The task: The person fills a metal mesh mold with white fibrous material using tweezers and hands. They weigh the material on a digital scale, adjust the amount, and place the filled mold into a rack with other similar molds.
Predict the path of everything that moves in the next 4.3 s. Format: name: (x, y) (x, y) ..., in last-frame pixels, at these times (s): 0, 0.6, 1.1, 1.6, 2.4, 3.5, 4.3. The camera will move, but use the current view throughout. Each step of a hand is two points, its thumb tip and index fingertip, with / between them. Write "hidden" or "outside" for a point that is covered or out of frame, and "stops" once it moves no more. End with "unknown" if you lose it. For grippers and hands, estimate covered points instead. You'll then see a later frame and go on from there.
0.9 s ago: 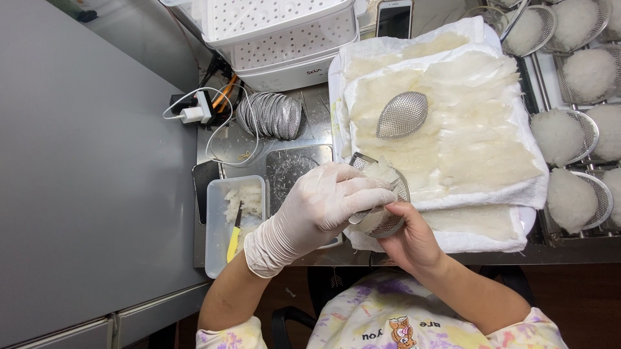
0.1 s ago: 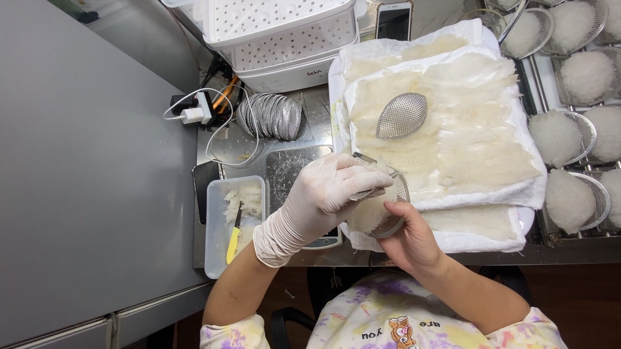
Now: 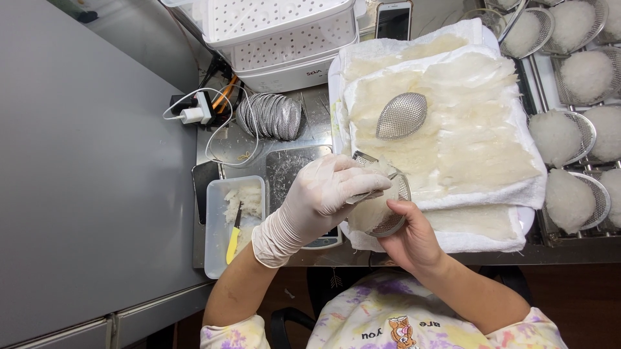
metal mesh mold filled with white fibers: (378, 201) (376, 198) (380, 179) stops
long metal tweezers: (365, 196) (360, 178) (339, 232) (336, 235) (344, 245) stops
left hand: (378, 191)/(388, 182) (371, 175)/(379, 167) (346, 228)/(347, 216) (341, 232)/(343, 220) (353, 239)/(353, 228) stops
right hand: (388, 201)/(370, 185) (385, 201)/(369, 185) (410, 182)/(387, 159) (391, 198)/(382, 175) (401, 189)/(385, 164) (392, 199)/(379, 173) (392, 195)/(380, 175)

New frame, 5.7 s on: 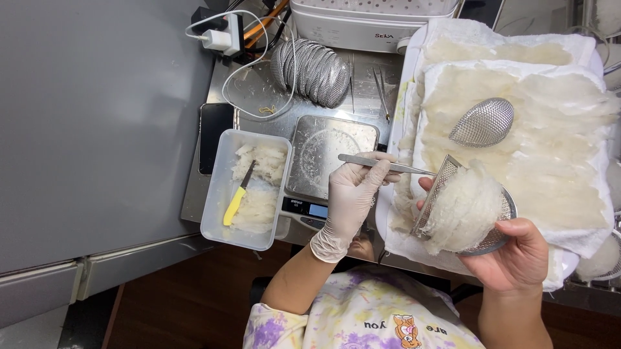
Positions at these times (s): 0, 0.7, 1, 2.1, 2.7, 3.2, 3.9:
metal mesh mold filled with white fibers: (464, 207) (473, 195) (473, 179) (427, 192) (423, 190) (411, 191) (420, 185)
long metal tweezers: (386, 166) (372, 158) (360, 178) (411, 165) (411, 177) (429, 120) (388, 186)
left hand: (388, 164)/(391, 159) (366, 156)/(370, 152) (355, 177)/(360, 174) (414, 164)/(419, 158) (415, 173)/(421, 169) (432, 116)/(436, 110) (396, 187)/(398, 181)
right hand: (500, 224)/(457, 170) (514, 207)/(466, 158) (518, 179)/(478, 139) (480, 176)/(412, 161) (475, 174)/(407, 158) (467, 174)/(400, 163) (460, 169)/(410, 157)

